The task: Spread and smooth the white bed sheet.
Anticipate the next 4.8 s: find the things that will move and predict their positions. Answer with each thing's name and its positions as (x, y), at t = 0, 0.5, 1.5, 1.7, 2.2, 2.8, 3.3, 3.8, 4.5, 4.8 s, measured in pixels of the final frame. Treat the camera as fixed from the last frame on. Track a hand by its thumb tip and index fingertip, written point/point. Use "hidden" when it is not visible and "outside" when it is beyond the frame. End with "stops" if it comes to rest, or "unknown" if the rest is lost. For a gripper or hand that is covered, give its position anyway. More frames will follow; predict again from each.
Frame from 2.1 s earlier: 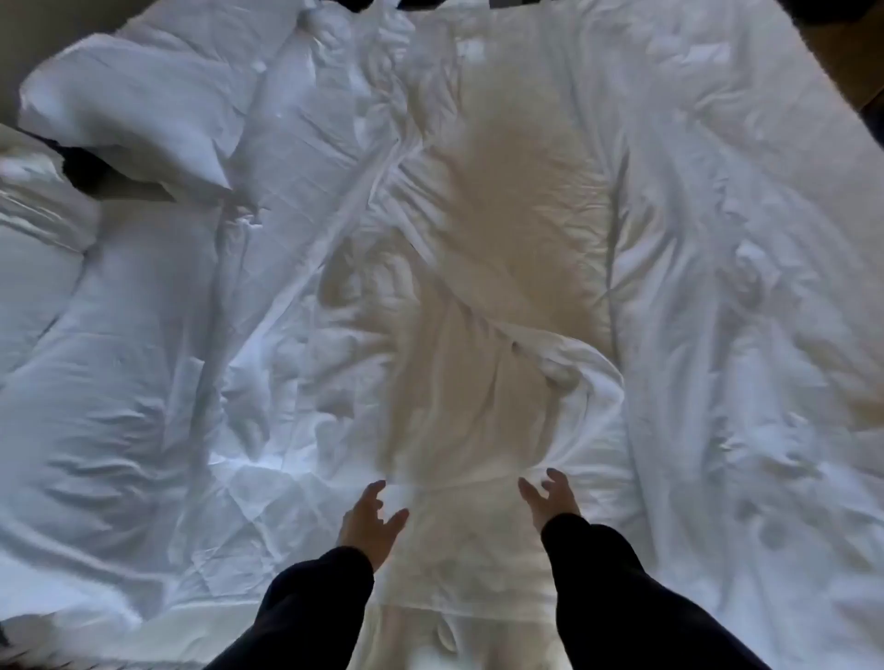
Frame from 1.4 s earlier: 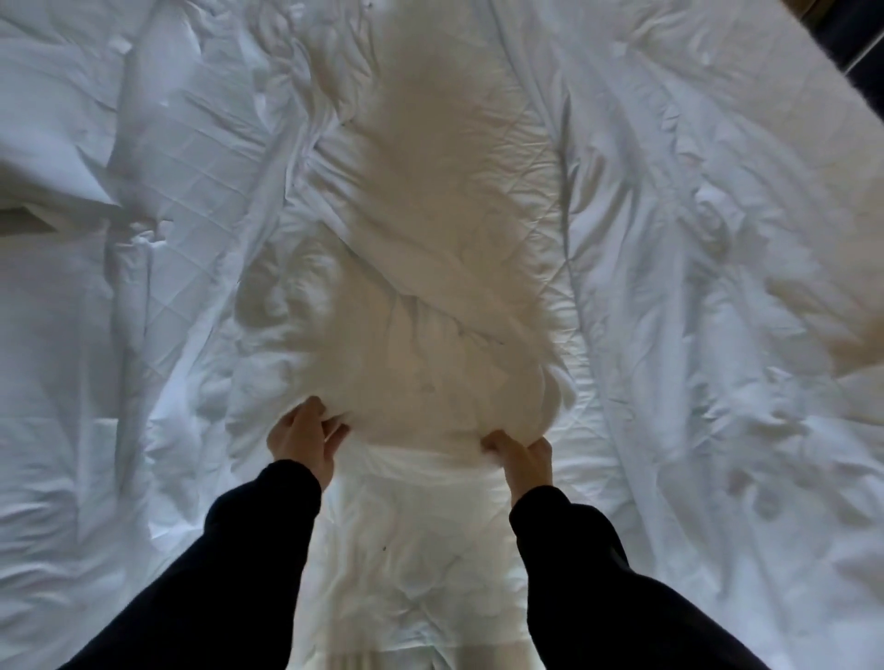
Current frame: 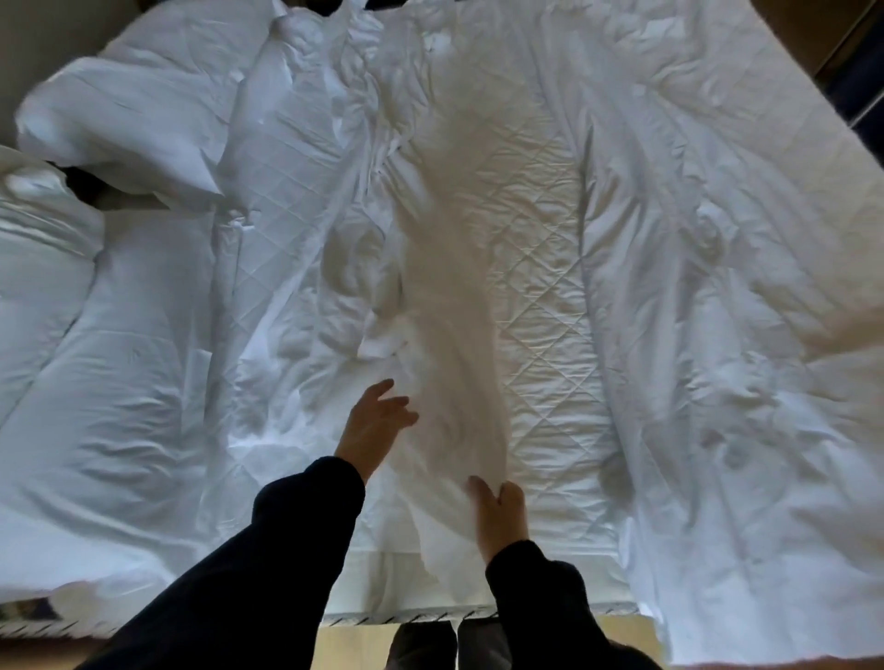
white bed sheet: (380, 311) (435, 339) (413, 441) (428, 447) (415, 412) (381, 434) (376, 442) (373, 452) (364, 463) (352, 466)
left hand: (418, 417)/(404, 385) (504, 569)/(506, 503) outside outside/(463, 640) (377, 517)/(346, 498) (286, 567)/(285, 581) (284, 578)/(289, 561) (311, 509)/(309, 517) (234, 619)/(233, 610) (228, 592)/(235, 575)
right hand: (458, 476)/(466, 498) (523, 562)/(524, 556) (559, 638)/(578, 635) (574, 657)/(588, 626) (402, 623)/(413, 565) (358, 596)/(349, 582) (282, 563)/(323, 533) (318, 628)/(323, 644) (259, 614)/(282, 563) (242, 605)/(272, 556)

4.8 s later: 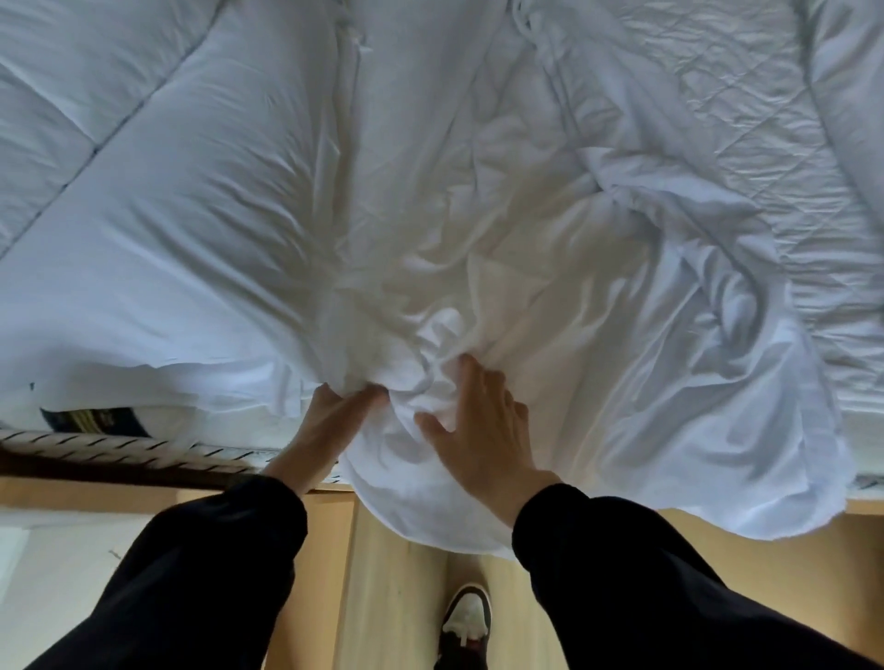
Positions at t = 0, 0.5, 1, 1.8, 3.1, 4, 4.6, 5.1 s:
white bed sheet: (566, 256) (558, 257) (552, 265) (539, 268) (535, 258) (612, 212) (691, 186) (713, 124)
left hand: (394, 397)/(391, 387) (365, 566)/(363, 541) (437, 464)/(373, 383) (317, 535)/(310, 522) (453, 433)/(429, 385) (653, 297)/(646, 311) (733, 306)/(716, 274) (829, 216)/(722, 216)
right hand: (419, 409)/(454, 357) (400, 477)/(404, 433) (505, 474)/(498, 486) (369, 464)/(361, 418) (559, 431)/(554, 404) (755, 323)/(770, 307) outside (821, 300)/(841, 316)

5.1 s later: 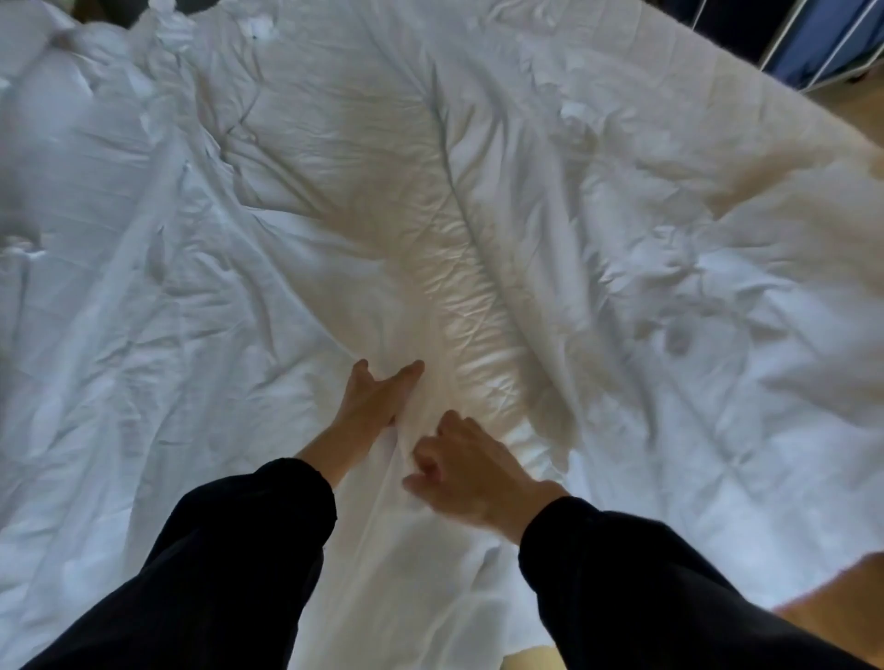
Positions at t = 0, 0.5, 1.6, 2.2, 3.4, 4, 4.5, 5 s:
white bed sheet: (256, 332) (232, 296) (228, 269) (226, 229) (255, 153) (240, 171) (232, 177) (210, 169)
left hand: (424, 359)/(371, 361) (349, 354)/(331, 339) (335, 290)/(321, 289) (295, 228)/(293, 242) (287, 192)/(275, 176) (203, 196)/(176, 185) (140, 205)/(107, 201) (109, 225)/(85, 214)
right hand: (408, 474)/(436, 478) (378, 379)/(402, 328) (347, 298)/(335, 278) (313, 294)/(330, 269) (378, 216)/(395, 208) (254, 200)/(264, 183) (267, 232)/(273, 202) (257, 225)/(263, 195)

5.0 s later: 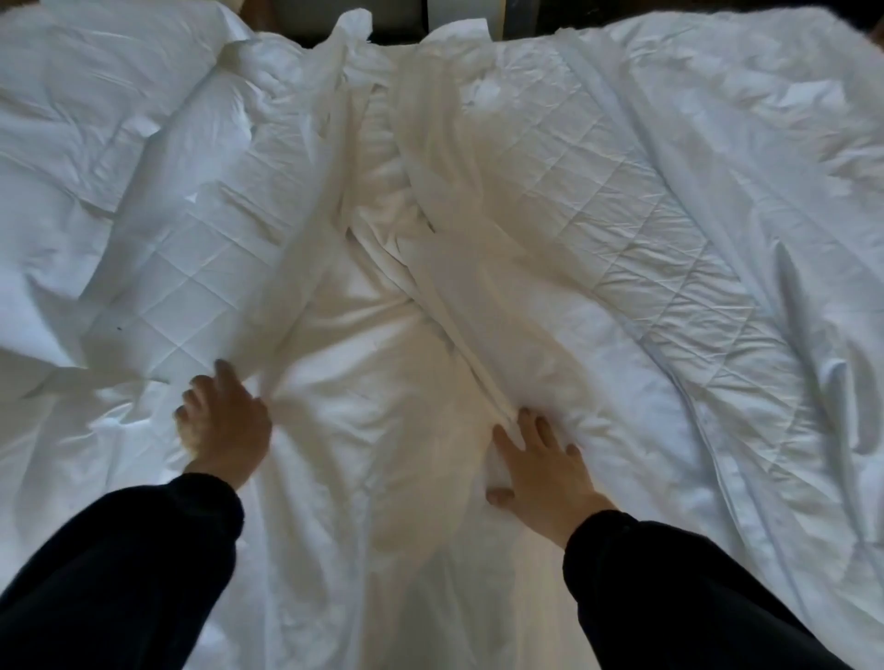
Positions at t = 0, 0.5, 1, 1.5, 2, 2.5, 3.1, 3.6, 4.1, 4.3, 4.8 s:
white bed sheet: (421, 352) (466, 399) (564, 620) outside outside outside hidden hidden hidden outside outside
left hand: (251, 408)/(221, 383) (455, 479)/(428, 431) outside outside outside outside unknown
right hand: (487, 487)/(495, 416) (609, 571)/(601, 511) outside outside outside unknown

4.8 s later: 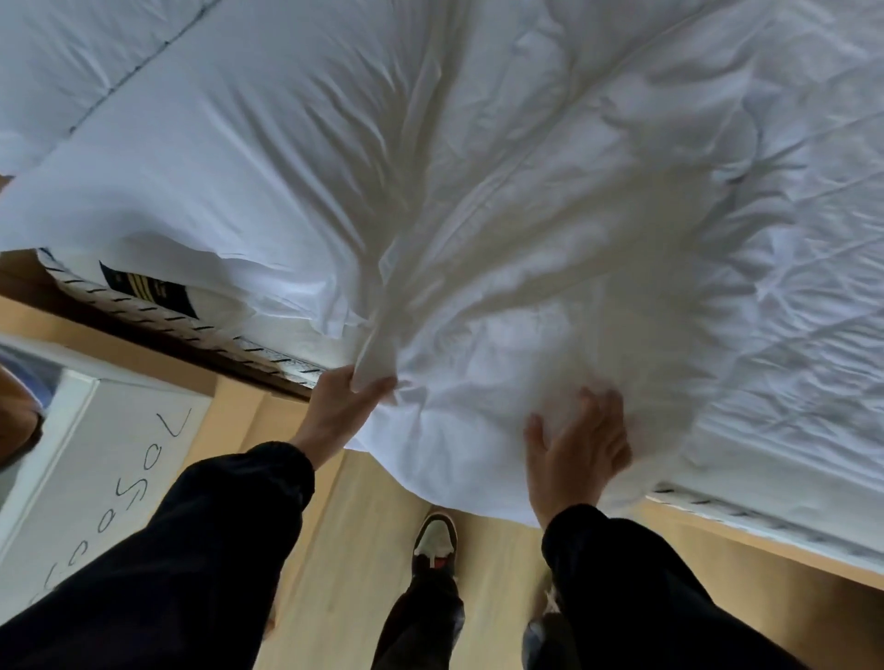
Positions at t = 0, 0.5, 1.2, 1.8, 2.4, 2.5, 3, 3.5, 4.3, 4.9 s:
white bed sheet: (580, 207) (568, 193) (595, 246) (614, 211) (602, 196) (601, 188) (594, 181) (589, 170) (548, 144) (563, 120)
left hand: (401, 381)/(387, 394) (429, 368)/(413, 412) (450, 512)/(455, 556) (471, 395)/(453, 363) (543, 258)/(531, 219) (562, 232)/(552, 206) (578, 148)/(599, 131) (573, 87)/(569, 68) (474, 11)/(467, 17) outside/(486, 15)
right hand: (532, 420)/(579, 395) (628, 429)/(640, 441) (767, 619)/(753, 641) (733, 509)/(800, 492) (701, 332)/(731, 309) (701, 306)/(732, 281) (660, 182)/(678, 169) (644, 102)/(698, 49) (647, 2)/outside outside

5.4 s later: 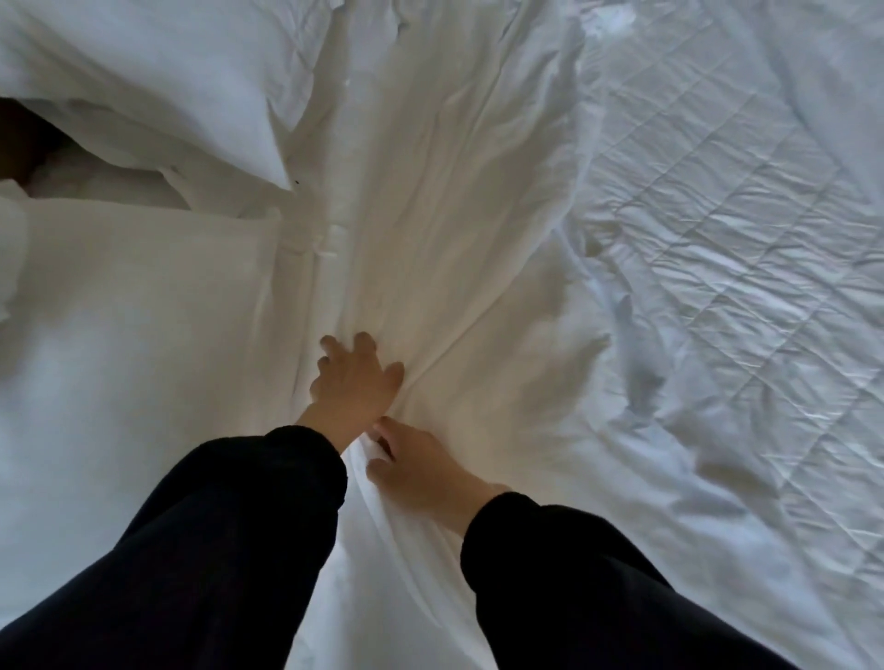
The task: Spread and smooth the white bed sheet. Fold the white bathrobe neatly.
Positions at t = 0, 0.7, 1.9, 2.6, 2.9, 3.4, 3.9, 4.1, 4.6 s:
white bed sheet: (477, 345) (472, 357) (457, 353) (457, 353) (457, 353) (457, 353) hidden hidden hidden
left hand: (398, 360)/(366, 344) (386, 395)/(363, 348) unknown
right hand: (376, 462)/(364, 453) (509, 472)/(535, 412) unknown

